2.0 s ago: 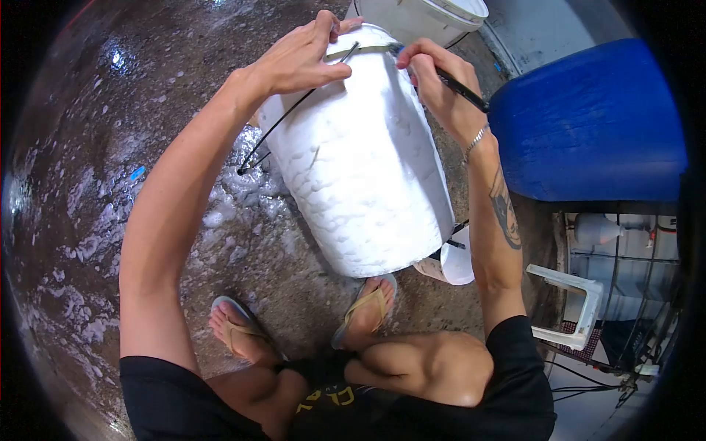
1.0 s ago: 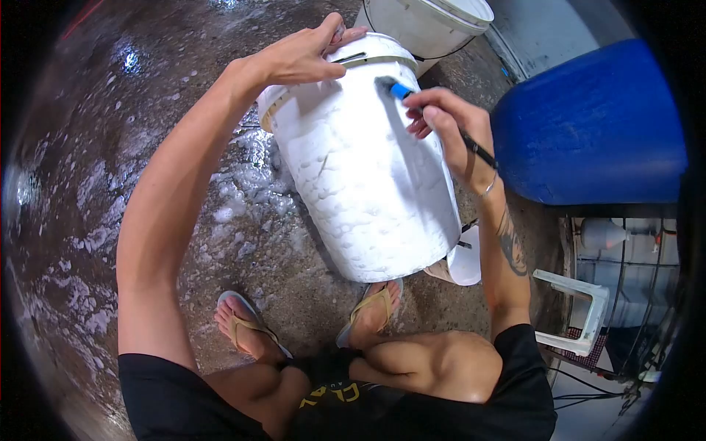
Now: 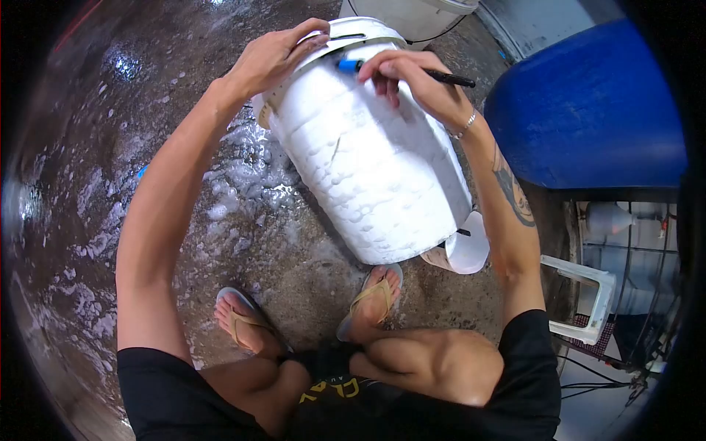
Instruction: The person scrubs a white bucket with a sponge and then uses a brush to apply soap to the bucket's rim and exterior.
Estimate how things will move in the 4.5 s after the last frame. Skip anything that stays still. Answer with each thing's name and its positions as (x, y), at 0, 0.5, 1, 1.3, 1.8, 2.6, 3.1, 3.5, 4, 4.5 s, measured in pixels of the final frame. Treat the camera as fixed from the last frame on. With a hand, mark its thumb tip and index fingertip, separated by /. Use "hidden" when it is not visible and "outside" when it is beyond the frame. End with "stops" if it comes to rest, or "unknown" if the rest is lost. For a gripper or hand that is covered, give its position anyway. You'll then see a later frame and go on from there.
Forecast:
black brush with blue collar: (406, 73) (377, 102) (349, 93) (379, 90) (369, 107) (376, 91) (366, 90) (342, 126) (322, 121) (315, 122)
right hand: (393, 56)/(370, 73) (364, 95)/(354, 92) (342, 86)/(355, 85) (368, 78)/(373, 78) (346, 101)/(355, 102) (352, 80)/(336, 95) (346, 78)/(335, 82) (324, 115)/(314, 114) (303, 120)/(302, 118) (295, 118)/(296, 114)

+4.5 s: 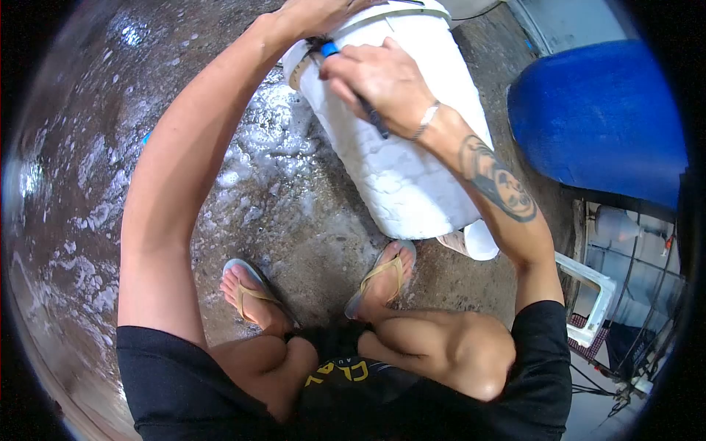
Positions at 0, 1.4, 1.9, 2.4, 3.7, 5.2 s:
large white bucket covered in foam: (389, 117) hidden (413, 113) (417, 113) (423, 117) (328, 96)
black brush with blue collar: (351, 88) hidden (412, 83) (407, 99) (476, 58) (481, 228)

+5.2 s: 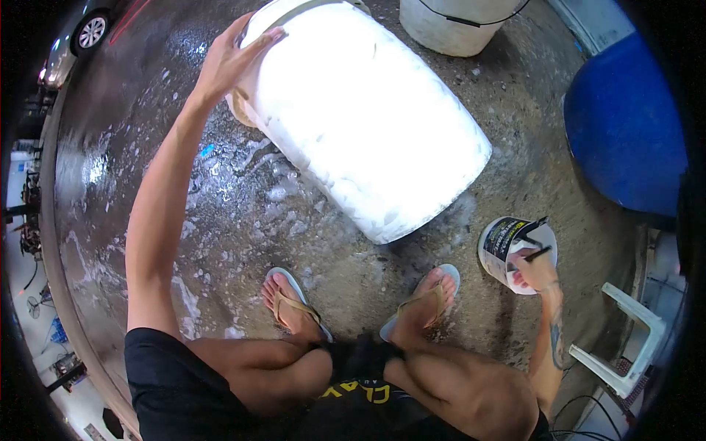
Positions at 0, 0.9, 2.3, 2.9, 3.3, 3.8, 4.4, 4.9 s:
large white bucket covered in foam: (359, 116) (352, 115) (353, 103) (352, 92) (349, 92) (349, 90) (339, 89) (340, 95)
black brush with blue collar: (529, 258) (345, 13) (321, 21) (331, 25) (325, 16) (328, 34) (366, 2) outside
left hand: (271, 36)/(257, 16) (265, 38)/(242, 24) (264, 14)/(272, 12) outside outside outside/(291, 8) outside/(285, 19) (249, 9)/(274, 5)
right hand: (515, 256)/(514, 258) (334, 12)/(329, 4) (304, 18)/(309, 3) (311, 7)/outside (313, 10)/(321, 1) (306, 15)/(312, 7) outside outside/(314, 9)

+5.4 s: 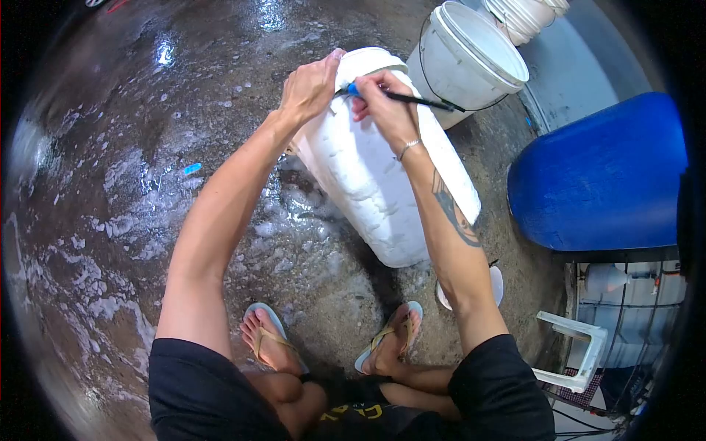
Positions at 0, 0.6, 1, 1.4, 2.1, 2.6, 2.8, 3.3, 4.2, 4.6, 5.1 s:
black brush with blue collar: (397, 97) (381, 119) (372, 126) (393, 131) (384, 98) (393, 117) (401, 99) (401, 104) (408, 101) (422, 121) (381, 153)
left hand: (335, 51)/(338, 54) (336, 52)/(338, 54) (363, 53)/(358, 56) (362, 55)/(355, 53) (350, 53)/(346, 47) (356, 54)/(349, 59) (356, 56)/(349, 59) (360, 57)/(352, 58) (357, 51)/(352, 49) (354, 51)/(348, 48) (350, 57)/(342, 56)
right hand: (362, 74)/(362, 82) (345, 103)/(350, 110) (367, 100)/(377, 99) (391, 102)/(388, 99) (390, 87)/(396, 77) (397, 91)/(397, 84) (395, 86)/(398, 84) (392, 95)/(393, 93) (403, 81)/(403, 83) (406, 96)/(404, 97) (375, 122)/(374, 124)

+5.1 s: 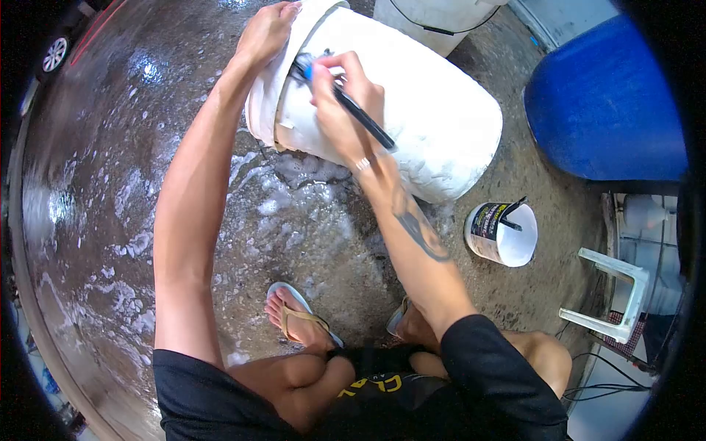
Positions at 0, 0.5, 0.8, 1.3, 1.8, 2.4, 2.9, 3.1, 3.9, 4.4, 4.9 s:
large white bucket covered in foam: (373, 99) (369, 105) (369, 107) (371, 116) (364, 129) (311, 116) (308, 122) (309, 117) (300, 110) (293, 112) (294, 114)
black brush with blue collar: (342, 99) (346, 82) (344, 105) (317, 94) (573, 223) (503, 229) (560, 211) (519, 118) (300, 13) (301, 20) (318, 2)
left hand: (291, 11)/(286, 13) (285, 16)/(280, 15) (287, 15)/(285, 14) (283, 17)/(287, 19) (242, 118)/(217, 97) (229, 41)/(203, 25) (213, 26)/(218, 18) (215, 22)/(219, 26) (230, 0)/(231, 36) (218, 11)/(225, 35) (217, 15)/(222, 34)
right hand: (323, 67)/(326, 69) (304, 63)/(304, 70) (306, 85)/(305, 94) (285, 104)/(283, 115) (554, 207)/(548, 213) (495, 233)/(490, 233) (540, 213)/(538, 218) (494, 107)/(476, 99) (283, 11)/(291, 20) (271, 19)/(278, 26) (297, 1)/(299, 20)

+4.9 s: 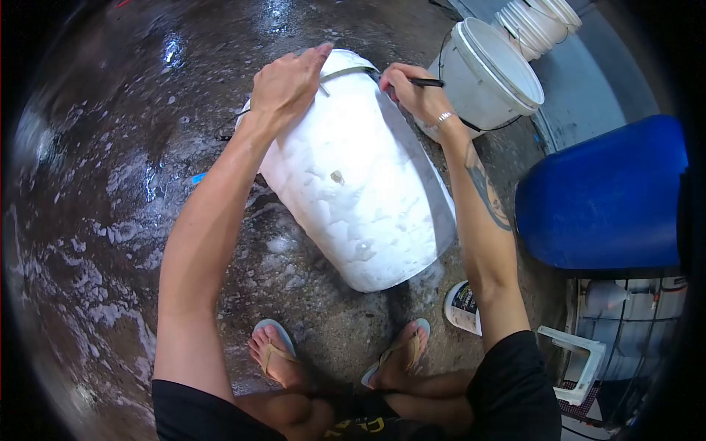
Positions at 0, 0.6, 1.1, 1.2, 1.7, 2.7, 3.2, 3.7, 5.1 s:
large white bucket covered in foam: (353, 174) (342, 184) (339, 184) (336, 184) (330, 185) (346, 176) stops
black brush with blue collar: (408, 80) (398, 91) (389, 96) (374, 98) (368, 104) (365, 104) (385, 125) (369, 102) (372, 90)
left hand: (327, 49)/(309, 64) (282, 65)/(274, 82) (289, 63)/(283, 73) (289, 64)/(284, 72) (291, 64)/(290, 68) (344, 44)/(324, 65) (338, 44)/(322, 66) (336, 49)/(329, 58) (336, 47)/(326, 64)
right hand: (393, 72)/(385, 89) (385, 74)/(371, 77) (360, 81)/(346, 87) (351, 81)/(335, 89) (340, 88)/(323, 103) (346, 90)/(345, 95) (372, 101)/(376, 85) (351, 86)/(356, 74) (363, 84)/(381, 74)

